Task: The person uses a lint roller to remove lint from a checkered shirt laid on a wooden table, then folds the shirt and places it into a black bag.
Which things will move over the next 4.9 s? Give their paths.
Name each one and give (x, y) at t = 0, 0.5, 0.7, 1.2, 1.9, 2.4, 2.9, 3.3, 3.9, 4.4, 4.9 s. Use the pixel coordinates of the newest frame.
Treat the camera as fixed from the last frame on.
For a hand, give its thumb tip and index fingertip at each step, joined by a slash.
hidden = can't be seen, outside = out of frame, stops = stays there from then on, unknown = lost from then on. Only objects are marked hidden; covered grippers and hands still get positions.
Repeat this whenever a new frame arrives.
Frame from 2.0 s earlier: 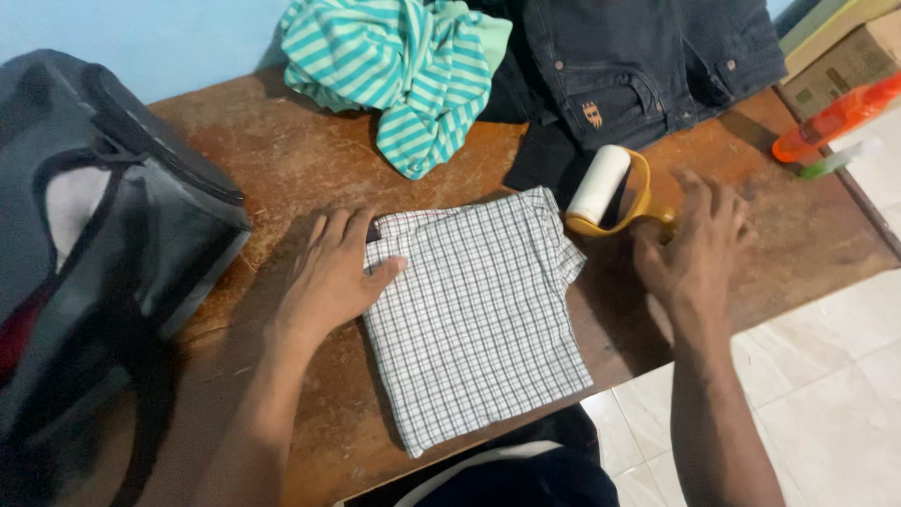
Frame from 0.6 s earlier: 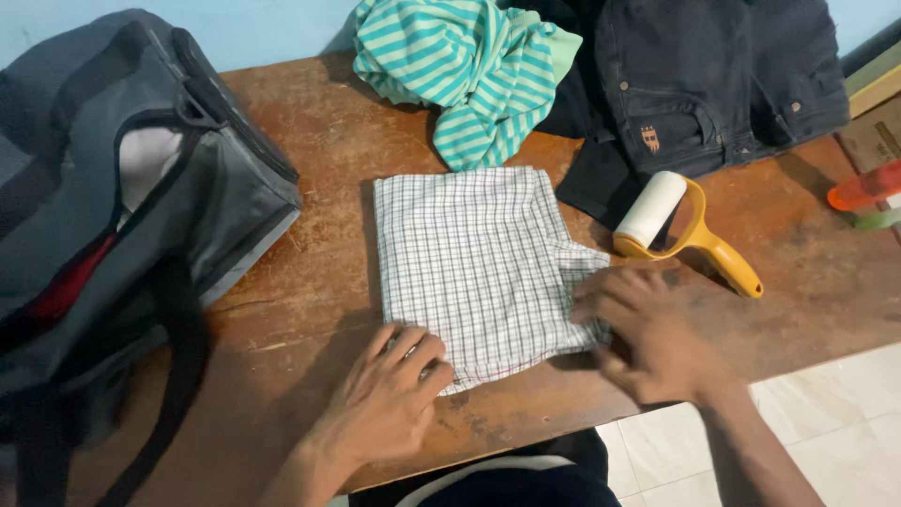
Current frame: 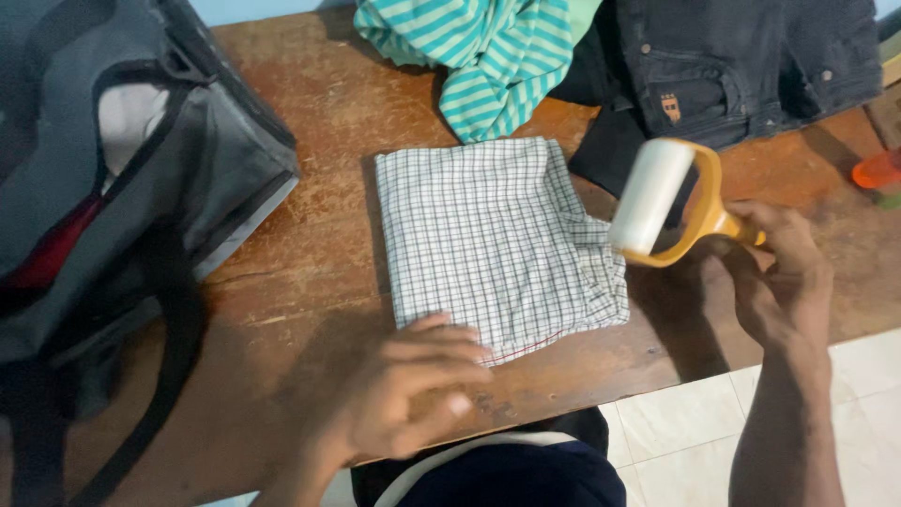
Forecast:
lint roller with yellow handle: (687, 208) (427, 317) (499, 286) (495, 265) (423, 206) (422, 179) (474, 175) (468, 180) (492, 175) (483, 205) (485, 260)
left hand: (456, 397)/(475, 366) (334, 296)/(334, 266) (344, 300)/(343, 271) (365, 312)/(356, 276) (387, 331)/(398, 290) (407, 351)/(418, 303) (409, 350)/(418, 304) (421, 237)/(418, 203) (417, 223)/(413, 181) (416, 223)/(414, 181) (410, 215)/(416, 182)
right hand: (718, 242)/(731, 211) (482, 334)/(456, 300) (548, 288)/(531, 271) (537, 263)/(522, 242) (467, 208)/(454, 186) (460, 174)/(448, 157) (505, 168)/(494, 150) (508, 183)/(497, 155) (558, 173)/(517, 156) (540, 208)/(508, 179) (553, 265)/(517, 234)

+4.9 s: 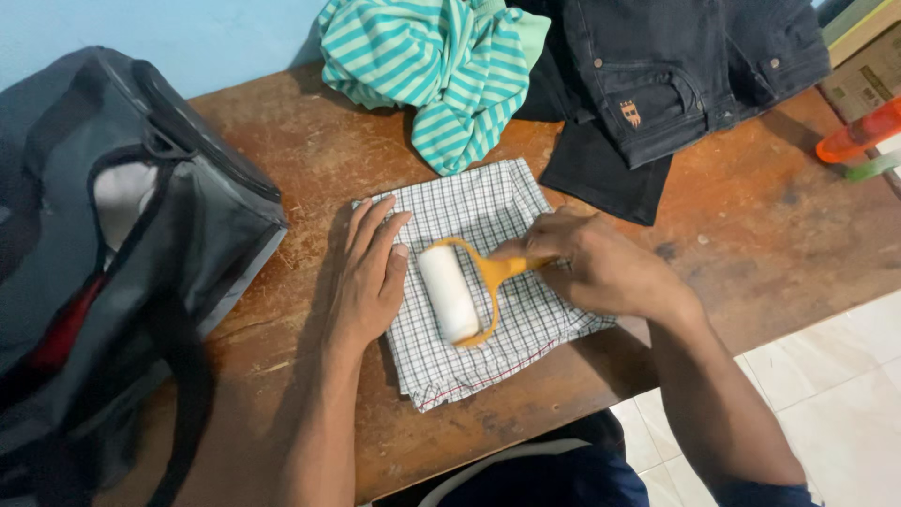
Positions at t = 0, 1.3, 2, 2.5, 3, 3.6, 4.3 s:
white checkered shirt: (474, 284) (474, 284) (488, 281) (454, 323) (448, 328) (411, 334) (406, 351)
lint roller with yellow handle: (481, 282) (626, 260) (649, 177) (629, 178) stops
left hand: (403, 248)/(405, 215) (505, 305)/(471, 240) (421, 203)/(399, 169) (355, 322)/(330, 289) (385, 292)/(372, 305) (322, 317)/(285, 276) (326, 383)/(313, 359)
right hand: (548, 278)/(508, 253) (685, 252)/(648, 236) (686, 207)/(689, 169) (551, 303)/(565, 270) (508, 317)/(548, 280) (504, 287)/(526, 233) (491, 322)/(477, 270)

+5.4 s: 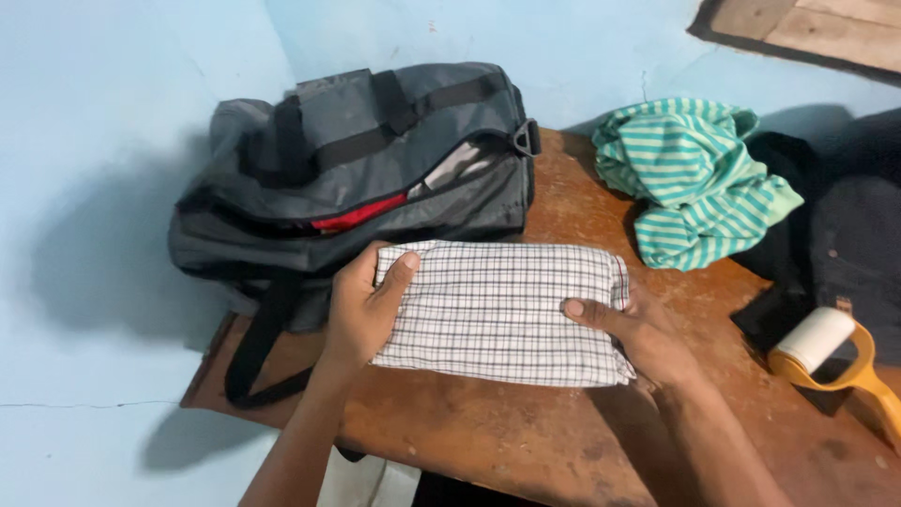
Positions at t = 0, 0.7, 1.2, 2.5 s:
white checkered shirt: (501, 311) (464, 213) (385, 156) (372, 140)
black and gray duffel bag: (359, 186) (367, 151) (354, 157) (341, 159)
left hand: (412, 258)/(414, 271) (329, 175)/(327, 149) (290, 67)/(285, 70) (437, 203)/(434, 163)
right hand: (568, 311)/(562, 280) (546, 221)/(542, 199) (473, 176)/(465, 169) (489, 260)/(532, 191)

